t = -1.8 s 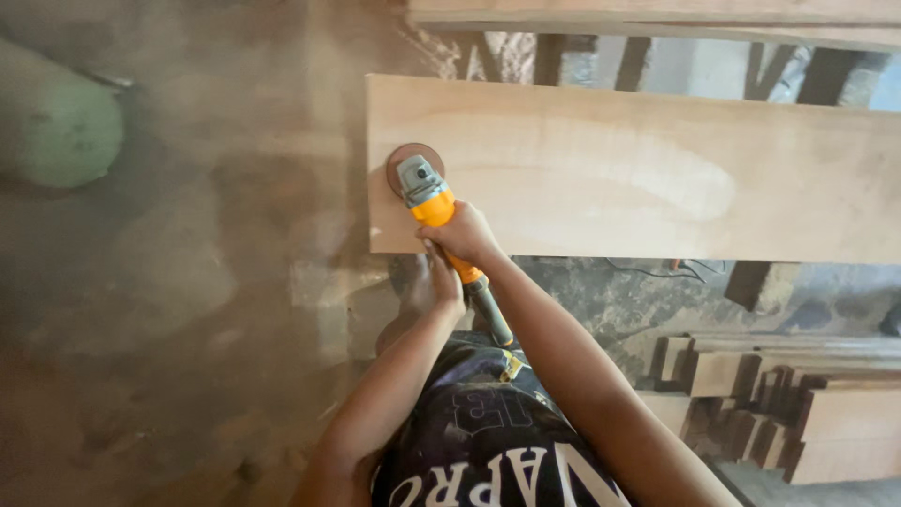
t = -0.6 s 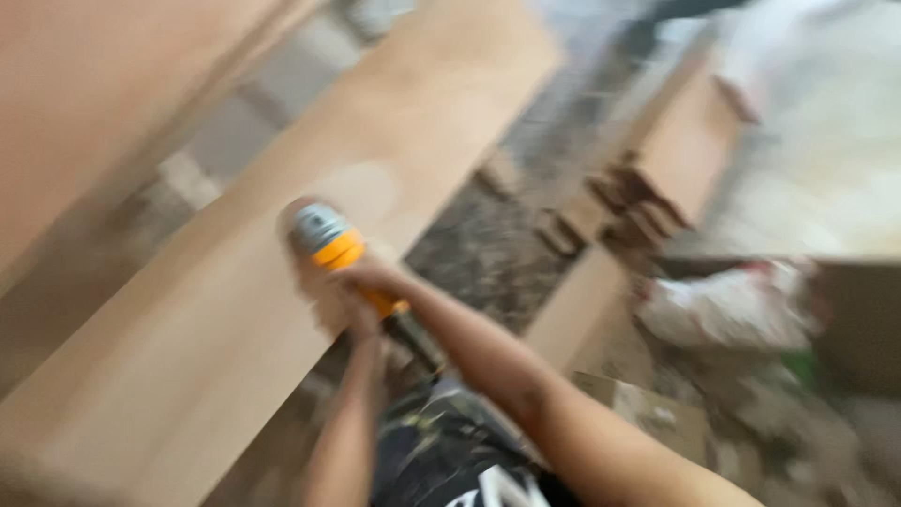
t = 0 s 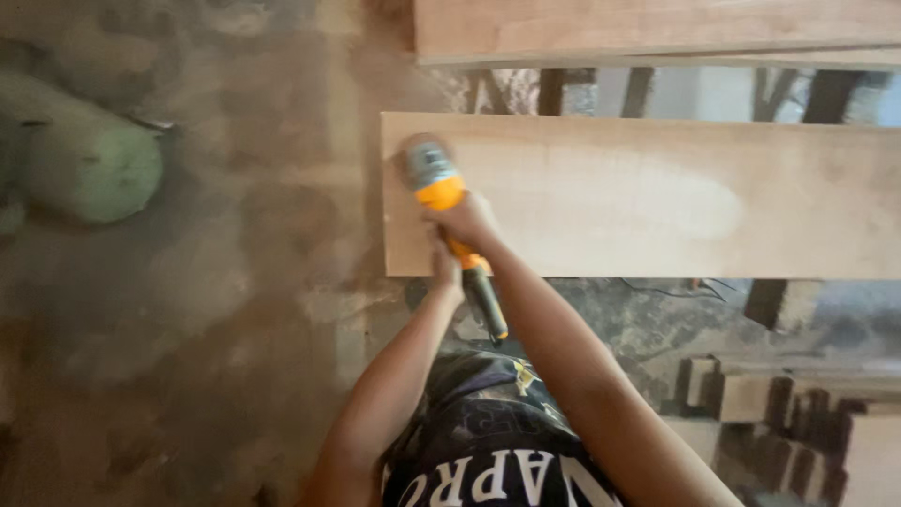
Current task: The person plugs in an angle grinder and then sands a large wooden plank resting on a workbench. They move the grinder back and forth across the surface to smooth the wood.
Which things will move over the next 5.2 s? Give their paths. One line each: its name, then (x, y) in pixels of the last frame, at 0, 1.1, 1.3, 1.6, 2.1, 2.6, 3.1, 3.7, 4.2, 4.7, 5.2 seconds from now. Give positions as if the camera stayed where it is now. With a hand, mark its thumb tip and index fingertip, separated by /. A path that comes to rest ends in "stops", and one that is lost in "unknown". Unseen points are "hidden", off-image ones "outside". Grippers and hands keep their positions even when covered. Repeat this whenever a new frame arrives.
orange and gray angle grinder: (448, 210) (646, 182) (635, 178) (571, 175) (473, 195) (398, 212) (391, 215) (493, 177) (617, 169) (673, 187) (594, 173)
left hand: (431, 230)/(456, 224) (626, 189)/(622, 194) (617, 187)/(615, 202) (558, 186)/(567, 202) (464, 210)/(489, 226) (386, 231)/(422, 231) (383, 234)/(407, 226) (476, 193)/(498, 198) (594, 183)/(599, 187) (654, 194)/(647, 207) (577, 183)/(582, 199)
right hand: (425, 218)/(446, 214) (630, 175)/(629, 174) (619, 170)/(617, 168) (554, 173)/(555, 170) (449, 200)/(455, 196) (374, 222)/(388, 216) (367, 224)/(384, 214) (473, 178)/(488, 172) (608, 168)/(611, 166) (662, 180)/(663, 179) (580, 168)/(582, 167)

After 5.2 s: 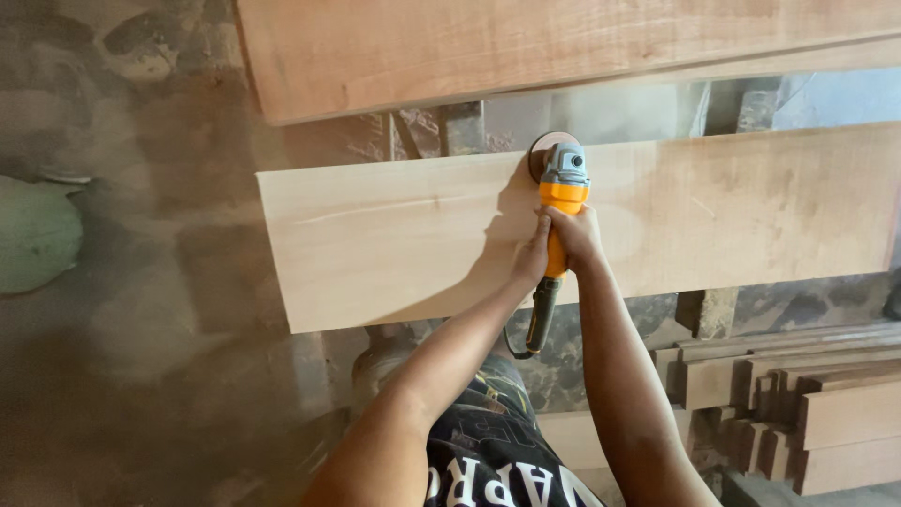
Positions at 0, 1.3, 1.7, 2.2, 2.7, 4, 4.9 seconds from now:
orange and gray angle grinder: (562, 213) (590, 207) (537, 189) (553, 205) (587, 193) (615, 237) (459, 284)
left hand: (545, 221)/(553, 236) (570, 216)/(578, 229) (515, 202)/(532, 212) (534, 221)/(545, 219) (566, 204)/(572, 220) (598, 243)/(599, 251) (443, 294)/(469, 301)
right hand: (543, 210)/(547, 209) (573, 204)/(578, 202) (518, 191)/(527, 190) (540, 210)/(550, 205) (575, 190)/(577, 190) (601, 232)/(605, 230) (432, 290)/(440, 286)

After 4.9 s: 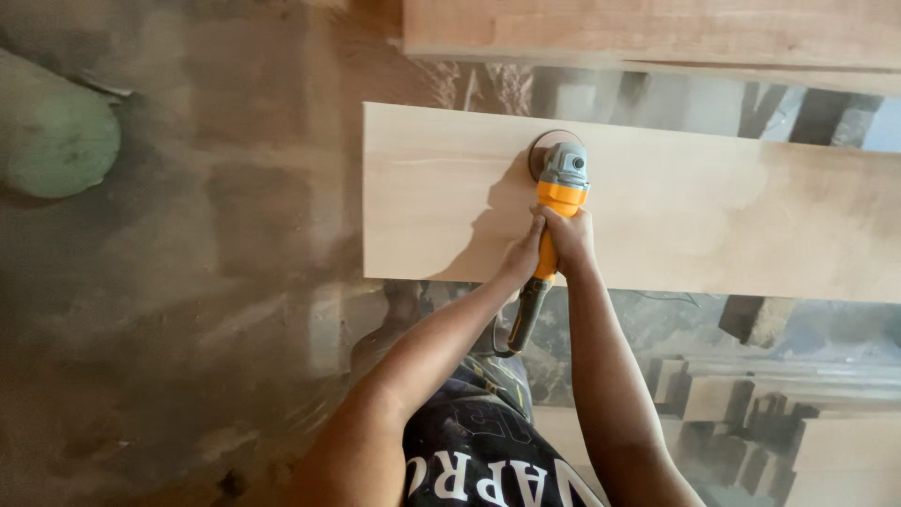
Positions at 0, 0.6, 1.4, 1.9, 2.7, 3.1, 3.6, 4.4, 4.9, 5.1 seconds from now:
orange and gray angle grinder: (558, 214) (485, 212) (509, 230) (680, 268) (600, 238) (532, 233) (446, 231) (453, 201) (535, 247) (603, 261)
left hand: (538, 218)/(548, 238) (465, 224)/(492, 251) (483, 247)/(499, 240) (651, 272)/(652, 274) (580, 244)/(587, 261) (513, 242)/(537, 264) (433, 245)/(467, 250) (433, 215)/(464, 226) (511, 257)/(532, 262) (578, 268)/(583, 277)
right hand: (538, 208)/(543, 208) (459, 213)/(469, 213) (493, 237)/(511, 231) (669, 264)/(672, 263) (583, 236)/(587, 233) (509, 235)/(516, 232) (428, 237)/(446, 233) (430, 207)/(448, 207) (522, 240)/(529, 246) (600, 243)/(596, 259)

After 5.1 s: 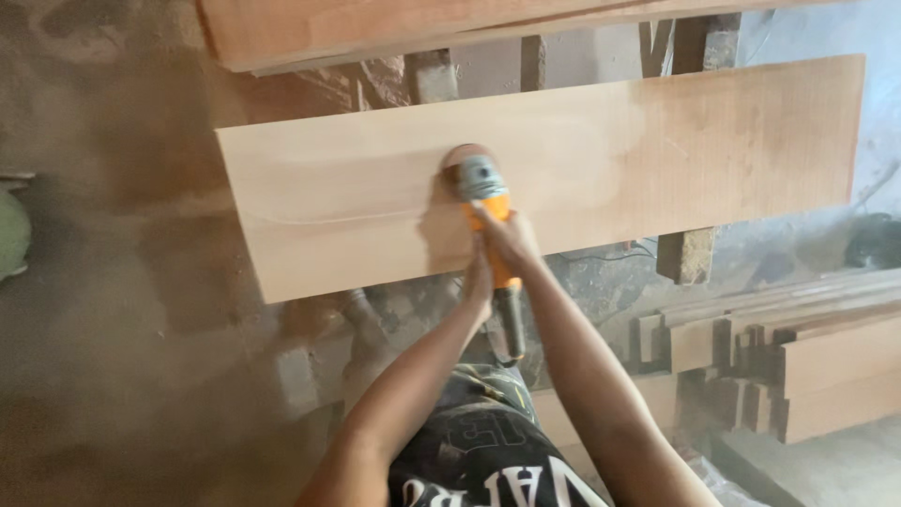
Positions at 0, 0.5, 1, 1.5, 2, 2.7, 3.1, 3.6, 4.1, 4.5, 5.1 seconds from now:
orange and gray angle grinder: (494, 225) (571, 210) (533, 213) (454, 236) (372, 265) (363, 277) (390, 261) (342, 270) (384, 276) (545, 272) (564, 248)
left hand: (475, 240)/(490, 246) (560, 218)/(557, 232) (524, 221)/(523, 230) (447, 247)/(454, 251) (365, 277)/(398, 288) (352, 290)/(388, 288) (381, 271)/(412, 277) (329, 285)/(366, 282) (375, 294)/(386, 280) (532, 273)/(538, 264) (558, 254)/(556, 266)
right hand: (476, 210)/(483, 226) (569, 189)/(558, 202) (530, 192)/(519, 202) (437, 220)/(435, 231) (345, 255)/(359, 266) (332, 273)/(362, 285) (364, 250)/(375, 262) (305, 266)/(332, 276) (350, 283)/(384, 282) (533, 255)/(536, 270) (561, 229)/(557, 241)

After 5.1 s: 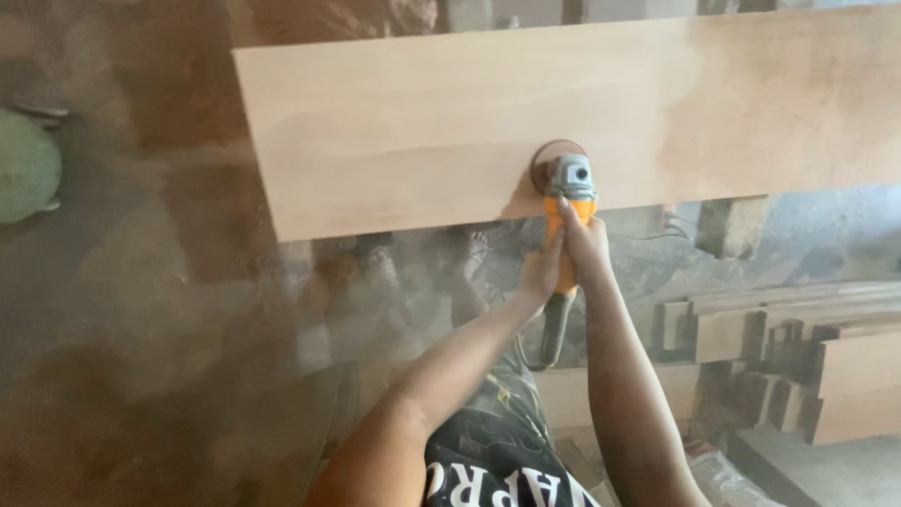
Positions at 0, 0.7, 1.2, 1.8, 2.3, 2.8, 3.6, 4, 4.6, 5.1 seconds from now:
orange and gray angle grinder: (569, 224) (417, 212) (351, 224) (457, 230) (607, 244) (609, 202) (426, 180) (498, 183) (670, 225) (720, 225)
left hand: (562, 230)/(561, 246) (407, 224)/(440, 238) (343, 240)/(367, 234) (444, 246)/(454, 237) (594, 249)/(602, 260) (596, 209)/(587, 228) (412, 194)/(440, 209) (480, 197)/(495, 192) (651, 225)/(655, 233) (714, 234)/(693, 255)
right hand: (565, 202)/(561, 216) (390, 199)/(405, 216) (317, 220)/(354, 227) (431, 225)/(454, 234) (603, 225)/(601, 239) (612, 180)/(597, 192) (399, 165)/(415, 186) (477, 172)/(498, 187) (662, 208)/(665, 222) (733, 205)/(708, 214)

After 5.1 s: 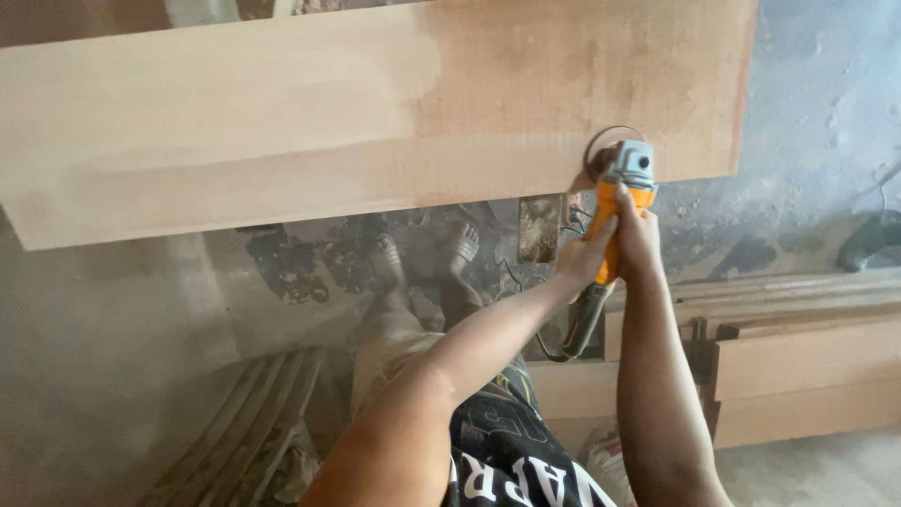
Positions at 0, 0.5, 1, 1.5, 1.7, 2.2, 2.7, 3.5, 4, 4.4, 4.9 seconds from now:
orange and gray angle grinder: (619, 211) (571, 205) (547, 200) (487, 185) (473, 193) (605, 220) (700, 219) (623, 228) (563, 233) (491, 236) (388, 247)
left hand: (612, 221)/(605, 245) (560, 216)/(556, 226) (534, 207)/(540, 223) (469, 198)/(495, 214) (455, 204)/(470, 204) (586, 227)/(588, 230) (690, 229)/(683, 252) (613, 237)/(615, 257) (553, 243)/(560, 248) (481, 245)/(503, 258) (378, 265)/(408, 258)
right hand: (624, 189)/(606, 201) (566, 186)/(559, 197) (538, 179)/(534, 192) (465, 172)/(480, 194) (451, 182)/(474, 197) (597, 202)/(595, 218) (706, 199)/(687, 212) (619, 211)/(610, 222) (552, 218)/(549, 229) (471, 224)/(480, 238) (359, 248)/(390, 253)

